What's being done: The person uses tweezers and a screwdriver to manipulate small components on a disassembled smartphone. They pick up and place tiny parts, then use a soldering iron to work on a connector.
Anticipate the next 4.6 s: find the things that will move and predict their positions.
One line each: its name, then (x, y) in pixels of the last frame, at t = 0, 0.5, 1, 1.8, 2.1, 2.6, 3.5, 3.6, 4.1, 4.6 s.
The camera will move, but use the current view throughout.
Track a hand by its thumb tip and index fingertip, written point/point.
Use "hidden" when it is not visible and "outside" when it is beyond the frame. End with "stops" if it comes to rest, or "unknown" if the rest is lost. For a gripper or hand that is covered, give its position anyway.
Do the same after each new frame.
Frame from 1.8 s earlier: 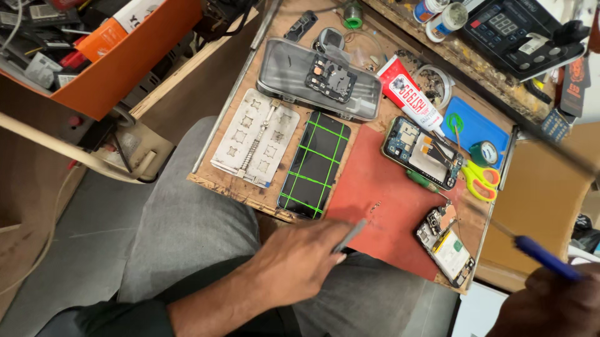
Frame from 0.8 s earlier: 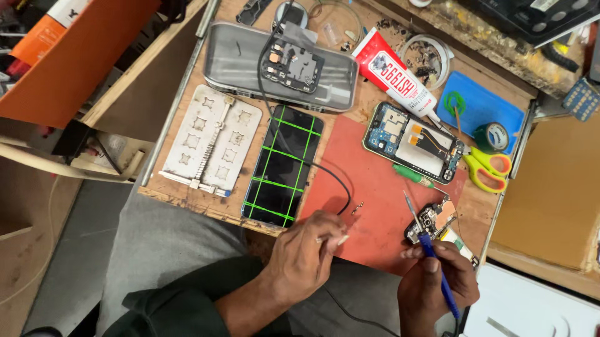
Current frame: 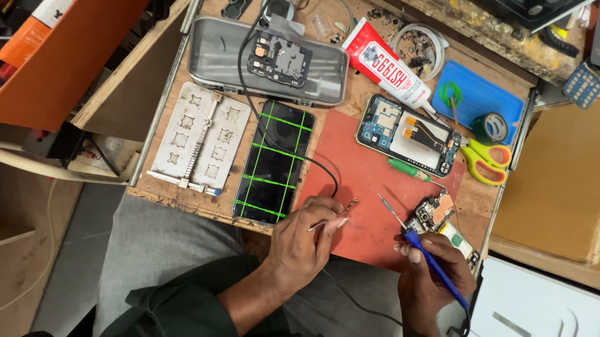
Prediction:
blue soldering iron: (420, 247) (421, 246) (420, 246) (405, 245) (405, 246) (402, 243) (425, 248) (424, 248) (422, 248) (403, 251)
metal tweezers: (328, 219) (330, 221) (328, 222) (318, 215) (317, 213) (316, 212) (327, 199) (329, 197) (319, 202) (318, 216)
left hand: (339, 217)/(329, 211) (343, 218)/(334, 211) (338, 218)/(335, 212) (331, 213)/(322, 207) (331, 212)/(322, 207) (331, 210)/(321, 205) (342, 201)/(335, 193) (344, 202)/(337, 193) (331, 206)/(323, 197) (329, 214)/(320, 206)
right hand: (414, 248)/(423, 246) (415, 247)/(424, 245) (413, 247)/(422, 246) (404, 242)/(408, 240) (404, 240)/(407, 241) (400, 240)/(404, 237) (427, 249)/(427, 247) (427, 249)/(427, 247) (425, 248)/(419, 249) (402, 246)/(406, 243)

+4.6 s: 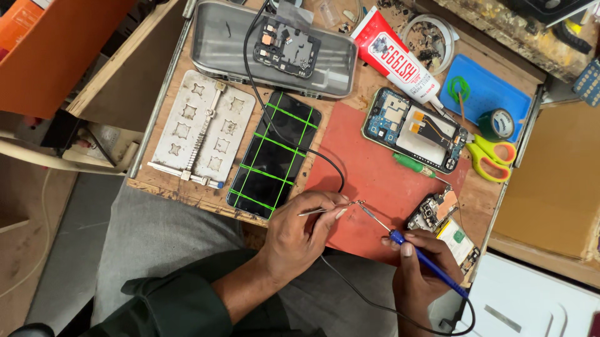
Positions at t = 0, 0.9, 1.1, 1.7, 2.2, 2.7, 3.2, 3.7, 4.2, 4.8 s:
metal tweezers: (323, 211) (323, 212) (324, 213) (323, 209) (318, 199) (318, 192) (318, 191) (319, 194) (321, 196) (323, 198)
left hand: (335, 208)/(326, 201) (337, 210)/(328, 205) (337, 211)/(329, 205) (338, 208)/(328, 202) (331, 199)/(323, 190) (331, 195)/(321, 184) (333, 195)/(323, 183) (334, 197)/(325, 186) stops

